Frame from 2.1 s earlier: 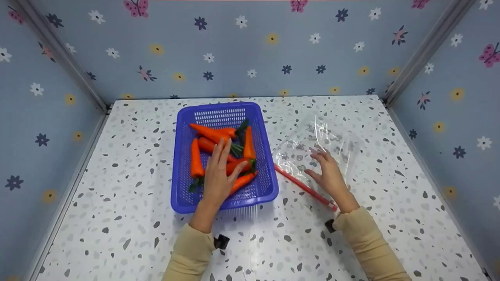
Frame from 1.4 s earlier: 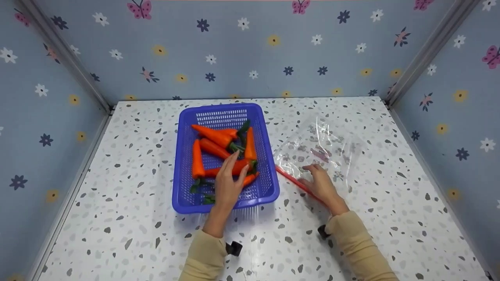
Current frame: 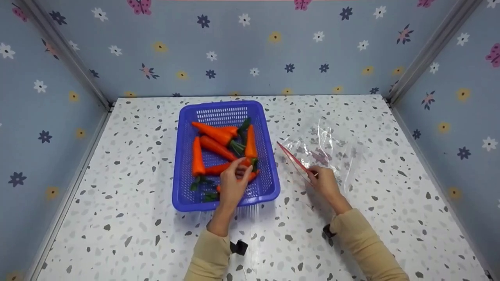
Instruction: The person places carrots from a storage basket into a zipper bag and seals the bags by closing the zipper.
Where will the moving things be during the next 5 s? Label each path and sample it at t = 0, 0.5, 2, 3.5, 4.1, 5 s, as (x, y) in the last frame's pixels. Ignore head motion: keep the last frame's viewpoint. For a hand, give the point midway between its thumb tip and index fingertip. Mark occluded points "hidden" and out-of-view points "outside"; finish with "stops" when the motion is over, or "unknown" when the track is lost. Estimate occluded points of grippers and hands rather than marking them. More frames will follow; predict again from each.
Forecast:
clear zipper bag with red seal: (319, 158) (321, 160) (306, 161) (302, 159) stops
left hand: (244, 159) (246, 161) (275, 159) (273, 152) (257, 146) (231, 159)
right hand: (300, 169) (302, 164) (286, 161) (309, 146) stops

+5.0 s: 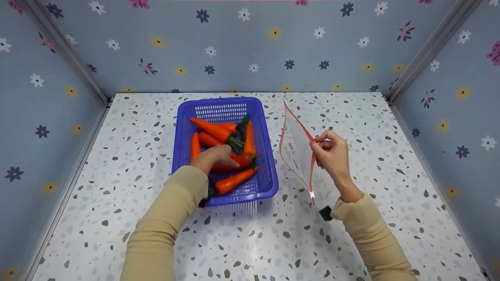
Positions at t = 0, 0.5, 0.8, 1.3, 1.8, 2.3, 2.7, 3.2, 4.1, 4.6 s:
red-orange chili pepper: (232, 163) (232, 163) (232, 163) (232, 163) (232, 163) (235, 166) (239, 159) (249, 143) (268, 138) (292, 139)
left hand: (229, 155) (228, 166) (229, 168) (228, 162) (236, 160) (232, 161) (237, 153) (244, 143) (261, 139) (275, 148)

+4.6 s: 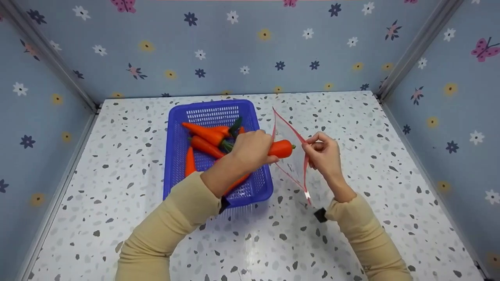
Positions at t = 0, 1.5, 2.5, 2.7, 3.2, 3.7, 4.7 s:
clear zipper bag with red seal: (293, 156) (300, 135) (299, 141) (298, 142) (296, 144) stops
red-orange chili pepper: (275, 150) (288, 169) (289, 175) (288, 176) (286, 177) (285, 177) hidden
left hand: (268, 150) (251, 108) (213, 128) (204, 130) (199, 139) stops
right hand: (298, 141) (319, 114) (315, 124) (314, 126) (312, 129) stops

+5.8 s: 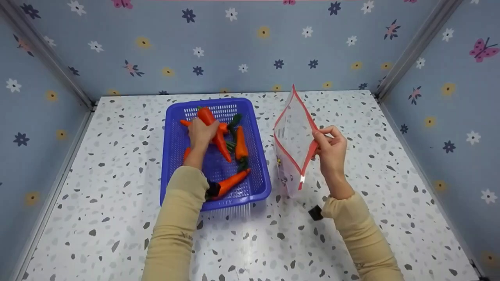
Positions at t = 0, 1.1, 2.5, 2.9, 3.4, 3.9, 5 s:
red-orange chili pepper: (215, 133) (253, 146) (297, 164) stops
left hand: (206, 120) (254, 126) (273, 127) (254, 122) (228, 115) (213, 119) (204, 130)

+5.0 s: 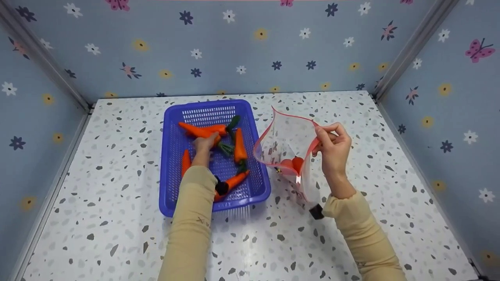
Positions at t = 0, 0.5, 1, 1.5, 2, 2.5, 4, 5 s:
orange carrot with green leaves: (201, 132) (200, 131) (200, 131) (199, 123) (199, 111) (214, 106) (266, 151) (282, 157)
left hand: (202, 132) (204, 130) (211, 136) (206, 129) (205, 121) (215, 116) (250, 157) (258, 133)

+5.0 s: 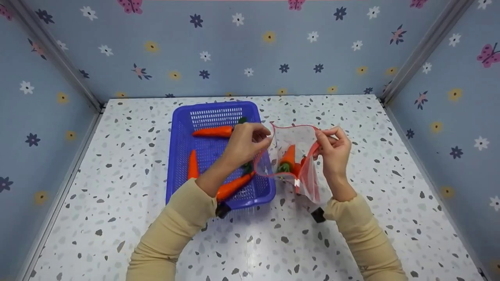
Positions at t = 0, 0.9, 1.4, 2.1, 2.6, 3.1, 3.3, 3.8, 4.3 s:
orange carrot with green leaves: (233, 186) (233, 186) (233, 186) (234, 189) (234, 188) (232, 173) (230, 167) (233, 159) (258, 161)
left hand: (265, 134) (230, 165) (226, 180) (221, 191) (222, 189) (219, 176) (217, 170) (221, 163) (242, 163)

